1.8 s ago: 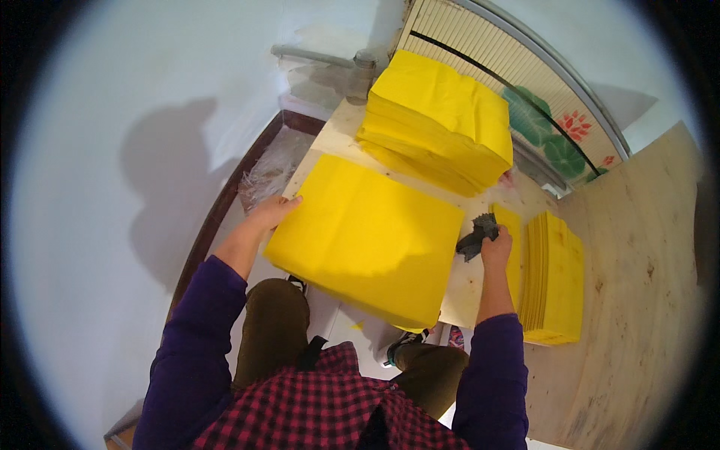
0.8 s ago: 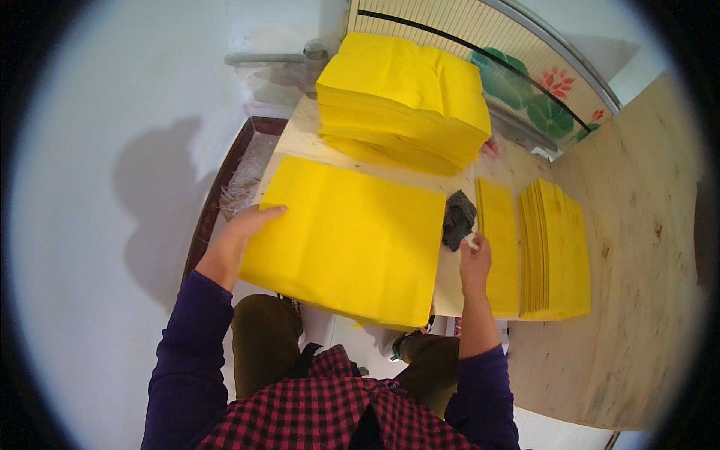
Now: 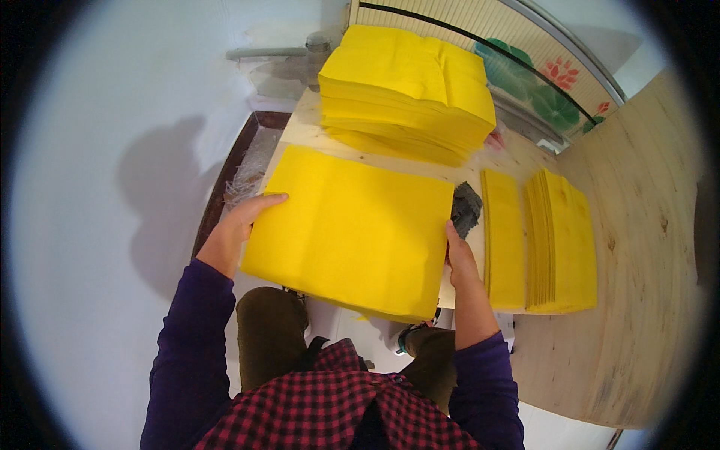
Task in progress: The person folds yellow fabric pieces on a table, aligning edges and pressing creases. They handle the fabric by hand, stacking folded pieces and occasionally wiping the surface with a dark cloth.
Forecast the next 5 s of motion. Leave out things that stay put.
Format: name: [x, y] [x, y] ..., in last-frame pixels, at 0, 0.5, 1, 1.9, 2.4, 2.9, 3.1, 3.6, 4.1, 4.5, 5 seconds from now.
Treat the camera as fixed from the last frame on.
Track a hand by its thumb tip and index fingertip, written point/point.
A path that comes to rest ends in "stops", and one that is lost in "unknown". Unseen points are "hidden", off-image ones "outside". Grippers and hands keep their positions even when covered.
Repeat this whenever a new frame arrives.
stack of yellow fabric sheets: [351, 229] [352, 231] [353, 231] [343, 225] [327, 222] stops
small wooden stool: hidden hidden hidden [367, 366] [367, 366] [367, 366] [367, 366] [341, 369] [338, 371] [346, 356] [348, 354]
left hand: [285, 197]/[290, 201] [285, 194]/[292, 199] [283, 195]/[290, 197] [272, 201]/[271, 184] [257, 197]/[261, 189] [254, 195]/[257, 187] [250, 194]/[246, 185] [242, 313]/[240, 301] [235, 324]/[237, 314] [218, 291]/[218, 286] [207, 277]/[208, 269]
right hand: [449, 222]/[436, 232] [439, 224]/[444, 232] [435, 223]/[445, 232] [424, 216]/[425, 218] [407, 211]/[409, 216] [453, 249]/[448, 250] [450, 282]/[445, 281] [344, 377]/[349, 372] [344, 411]/[343, 409] [344, 381]/[338, 381] [342, 361]/[338, 353]

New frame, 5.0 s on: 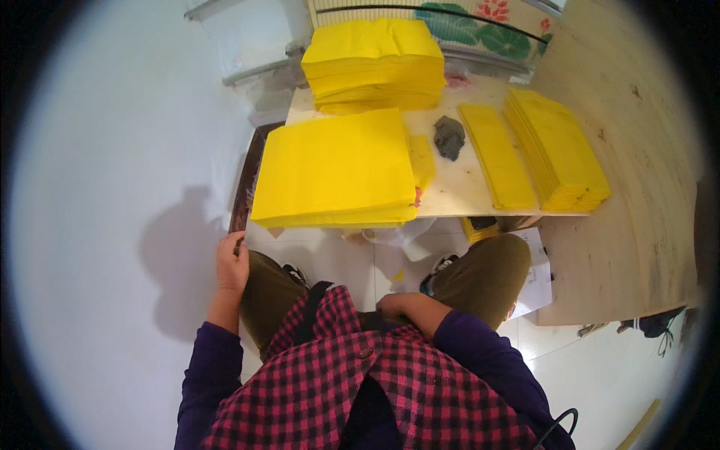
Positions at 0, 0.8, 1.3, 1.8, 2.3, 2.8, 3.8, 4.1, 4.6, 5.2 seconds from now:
dark gray cloth: [449, 137] [448, 136] [441, 132] [440, 120] [428, 125] [420, 116] stops
left hand: [242, 242]/[242, 234] [253, 215]/[255, 207] [252, 222]/[253, 213] [247, 229]/[247, 220] [251, 223]/[251, 215] [268, 191]/[270, 187] [274, 169]/[278, 164] [276, 159]/[279, 152] [276, 173]/[279, 168] [282, 164]/[285, 158]
right hand: [386, 321]/[381, 315] [447, 153]/[460, 141] [446, 137]/[448, 129] [454, 106]/[461, 112] [433, 126]/[438, 119] [393, 172]/[390, 166] [398, 166]/[397, 155] [399, 154]/[399, 145] [398, 158]/[396, 150] [395, 148]/[393, 141]

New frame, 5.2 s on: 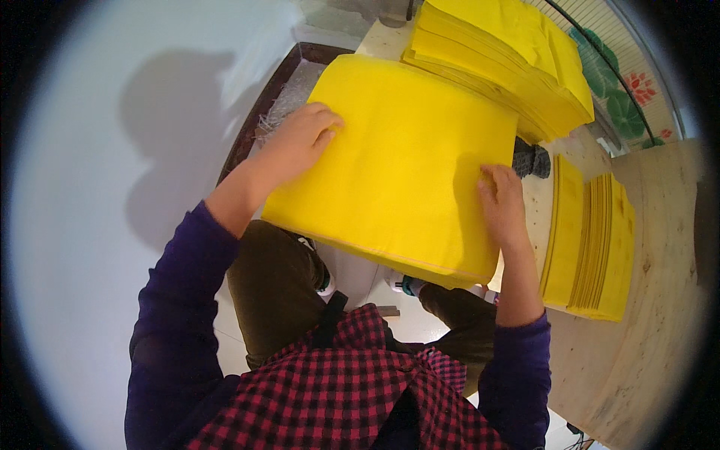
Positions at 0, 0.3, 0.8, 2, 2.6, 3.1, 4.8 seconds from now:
left hand: [329, 133]/[336, 124] [317, 157]/[326, 147] [317, 152]/[326, 141] [286, 179]/[293, 173] [287, 178]/[292, 170] [289, 185]/[293, 178] [285, 185]/[287, 179]
right hand: [486, 184]/[487, 171] [485, 209]/[487, 195] [484, 208]/[486, 192] [485, 237]/[484, 226] [489, 237]/[491, 223] stops

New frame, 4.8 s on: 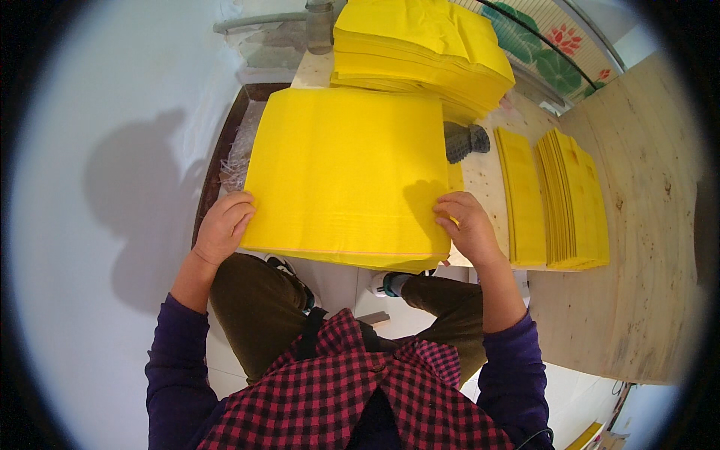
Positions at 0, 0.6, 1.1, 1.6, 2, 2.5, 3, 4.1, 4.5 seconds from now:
left hand: [249, 214]/[250, 208] [248, 214]/[250, 208] [247, 215]/[249, 208] [247, 216]/[249, 208] [247, 216]/[249, 209] [248, 217]/[250, 210] [249, 218]/[251, 209] [236, 195]/[248, 182] [253, 197]/[252, 171]
right hand: [441, 220]/[441, 209] [440, 217]/[442, 210] [440, 220]/[443, 214] [441, 222]/[442, 214] [441, 221]/[442, 214] [443, 225]/[443, 218] [445, 227]/[446, 220] [448, 209]/[448, 196] [459, 224]/[469, 204]

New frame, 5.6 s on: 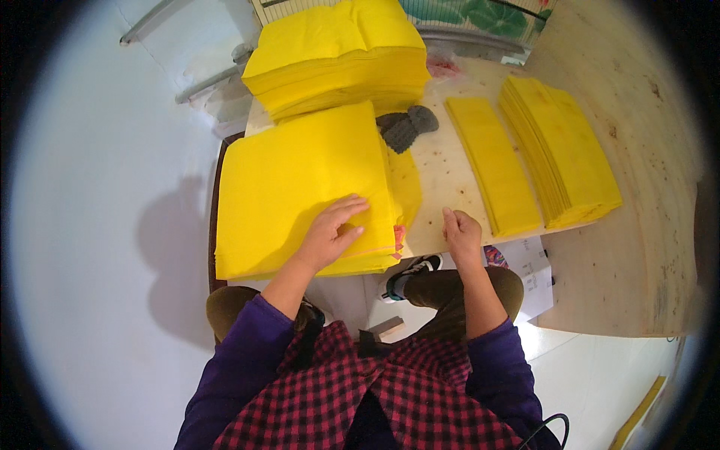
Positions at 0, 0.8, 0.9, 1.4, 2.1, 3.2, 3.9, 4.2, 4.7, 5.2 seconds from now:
left hand: [361, 229]/[366, 207] [364, 238]/[369, 212] [364, 237]/[369, 212] [365, 237]/[369, 210] [372, 246]/[370, 211] [359, 222]/[365, 208] [365, 239]/[366, 208] [359, 230]/[365, 211] [360, 231]/[365, 210] [363, 238]/[367, 210]
right hand: [444, 211]/[445, 220] [409, 135]/[411, 128] [412, 138]/[412, 126] [393, 241]/[406, 198] [393, 229]/[403, 188] [398, 232]/[399, 204] [384, 207]/[388, 201] [397, 213]/[398, 204] [391, 227]/[392, 222] [380, 213]/[385, 208]

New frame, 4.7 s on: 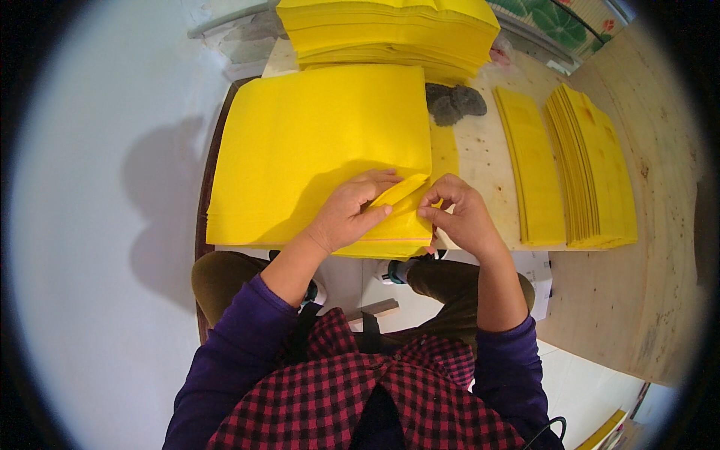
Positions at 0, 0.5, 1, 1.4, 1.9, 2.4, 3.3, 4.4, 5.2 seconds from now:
thin bunch of yellow fabric sheets: [326, 145] [325, 146] [322, 146] [314, 149] [315, 145] [306, 147] [320, 141] [318, 134] [320, 129]
left hand: [389, 211]/[398, 187] [391, 219]/[401, 188] [390, 211]/[399, 193] [393, 209]/[402, 173] [272, 223]/[278, 191] [219, 196]/[222, 191] [228, 152]/[232, 153] [270, 156]/[268, 129] [319, 159]/[305, 129]
right hand: [423, 213]/[426, 207] [417, 195]/[423, 191] [425, 203]/[419, 176] [429, 200]/[414, 188] [423, 187]/[419, 180] [431, 183]/[427, 177] [430, 154]/[435, 138] [424, 158]/[435, 130] [388, 155]/[393, 127]

